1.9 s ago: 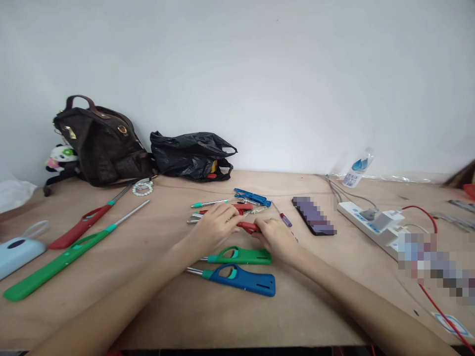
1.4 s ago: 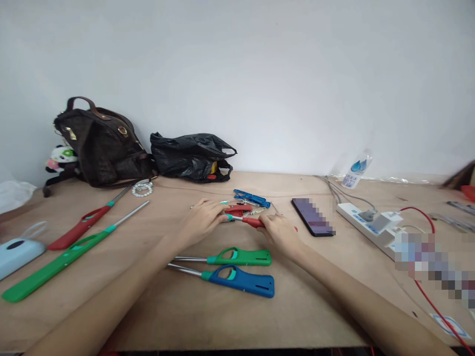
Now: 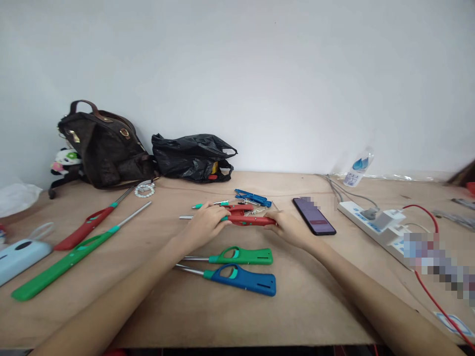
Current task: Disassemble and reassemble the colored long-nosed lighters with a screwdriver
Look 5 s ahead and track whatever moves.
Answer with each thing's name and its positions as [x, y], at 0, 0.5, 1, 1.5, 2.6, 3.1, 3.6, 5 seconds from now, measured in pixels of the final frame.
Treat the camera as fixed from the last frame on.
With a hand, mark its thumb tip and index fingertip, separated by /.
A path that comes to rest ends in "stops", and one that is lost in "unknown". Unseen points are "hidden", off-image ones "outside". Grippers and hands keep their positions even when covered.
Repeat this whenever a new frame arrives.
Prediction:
red long-nosed lighter: [239, 221] [240, 241] [237, 241] [232, 240] [232, 241] [230, 237] [235, 231] [227, 231]
left hand: [228, 218]/[228, 218] [243, 242]/[248, 238] [253, 253]/[266, 245] [252, 247]/[254, 249] [258, 246]/[260, 245] [256, 245]/[257, 241] [261, 235]/[267, 225] [255, 239]/[259, 234]
right hand: [267, 225]/[266, 226] [278, 225]/[274, 225] [299, 239]/[294, 241] [292, 230]/[288, 233] [274, 235]/[273, 238] [273, 233]/[275, 239] [257, 229]/[263, 244] [268, 235]/[267, 240]

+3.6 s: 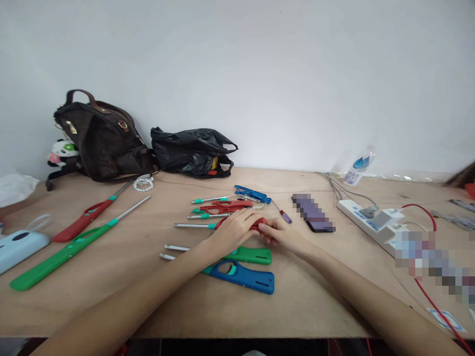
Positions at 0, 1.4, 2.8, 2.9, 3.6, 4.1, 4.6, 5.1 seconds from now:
small screwdriver: [283, 214] [283, 214] [283, 214] [283, 214] [283, 214] [283, 212] [292, 199] [279, 209]
left hand: [260, 231]/[266, 220] [253, 235]/[258, 230] [262, 237]/[267, 231] [262, 237]/[266, 231] [260, 239]/[262, 235] stops
right hand: [256, 224]/[262, 240] [267, 231]/[266, 236] [262, 223]/[264, 230] [262, 223]/[263, 229] [261, 231]/[261, 233] [267, 218]/[269, 227] [293, 197]/[297, 201] [287, 200]/[284, 199]

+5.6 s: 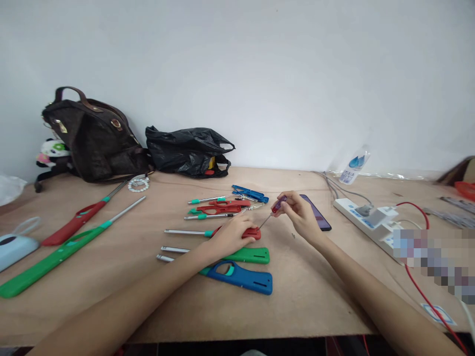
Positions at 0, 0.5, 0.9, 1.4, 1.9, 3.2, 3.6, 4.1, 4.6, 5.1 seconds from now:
small screwdriver: [274, 210] [272, 210] [264, 209] [258, 212] [261, 212] [261, 211] [262, 213] stops
right hand: [282, 202]/[279, 199] [278, 205]/[274, 199] [261, 197]/[266, 206] [253, 202]/[261, 205] [259, 204]/[263, 204] [262, 206]/[255, 211] [261, 207]/[259, 210] [264, 204]/[271, 207] [263, 211]/[262, 215] [261, 207]/[272, 212]

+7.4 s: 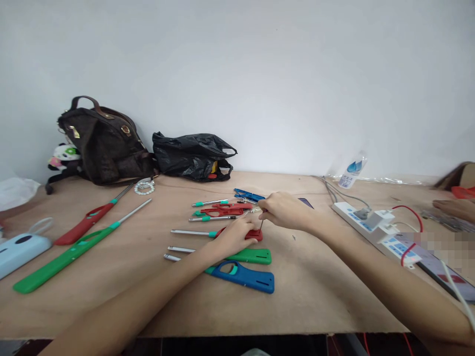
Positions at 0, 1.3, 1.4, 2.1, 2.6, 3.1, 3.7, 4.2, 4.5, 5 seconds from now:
small screwdriver: [263, 216] [283, 200] [280, 208] [275, 210] stops
red lighter casing half: [223, 213] [223, 213] [223, 213] [226, 211] [227, 206] [242, 224] [242, 226] [240, 226] [240, 223] [241, 222]
lighter nozzle with wired inner mechanism: [219, 219] [219, 219] [219, 219] [219, 219] [219, 219] [222, 218] [225, 218] [224, 217] [225, 215] [227, 207]
left hand: [257, 242]/[261, 236] [259, 247]/[262, 237] [262, 248]/[263, 239] [216, 214]/[217, 217] [217, 202]/[217, 206] [235, 226]/[235, 232] [221, 217]/[224, 221] [217, 215]/[221, 219] [221, 213]/[224, 216] [222, 208]/[230, 209]
right hand: [264, 213]/[267, 215] [285, 200]/[285, 202] [283, 212]/[282, 213] [240, 212]/[237, 213] [242, 202]/[240, 208] [264, 209]/[261, 212] [264, 214]/[260, 215] [259, 223]/[251, 222] [262, 221]/[253, 220] [258, 215]/[254, 215]

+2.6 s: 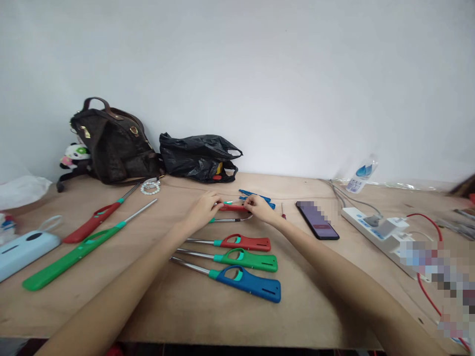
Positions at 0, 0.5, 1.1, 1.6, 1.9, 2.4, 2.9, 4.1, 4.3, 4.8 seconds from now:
red lighter casing half: [232, 209] [247, 227] stops
lighter nozzle with wired inner mechanism: [225, 220] [228, 220] [230, 221] [229, 219] [230, 217] [233, 210] [231, 220] [230, 224] stops
left hand: [223, 203]/[222, 208] [241, 229]/[240, 235] [226, 219]/[229, 224] [222, 217]/[226, 221] [226, 216]/[229, 218] [228, 210]/[236, 211] [226, 217]/[233, 221] [227, 222]/[233, 225] [225, 222]/[230, 226] [226, 223]/[234, 226]
right hand: [247, 204]/[245, 210] [270, 212]/[267, 216] [270, 217]/[266, 218] [264, 226]/[257, 226] [267, 224]/[258, 223] [264, 218]/[260, 218] [260, 224]/[258, 225] [262, 225]/[258, 228] stops

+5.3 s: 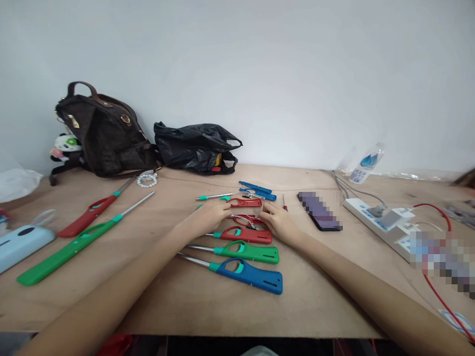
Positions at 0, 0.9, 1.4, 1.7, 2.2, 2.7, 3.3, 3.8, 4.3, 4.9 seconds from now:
left hand: [226, 214]/[235, 217] [227, 215]/[240, 215] [226, 215]/[245, 215] [225, 215]/[240, 216] [226, 213]/[236, 213] stops

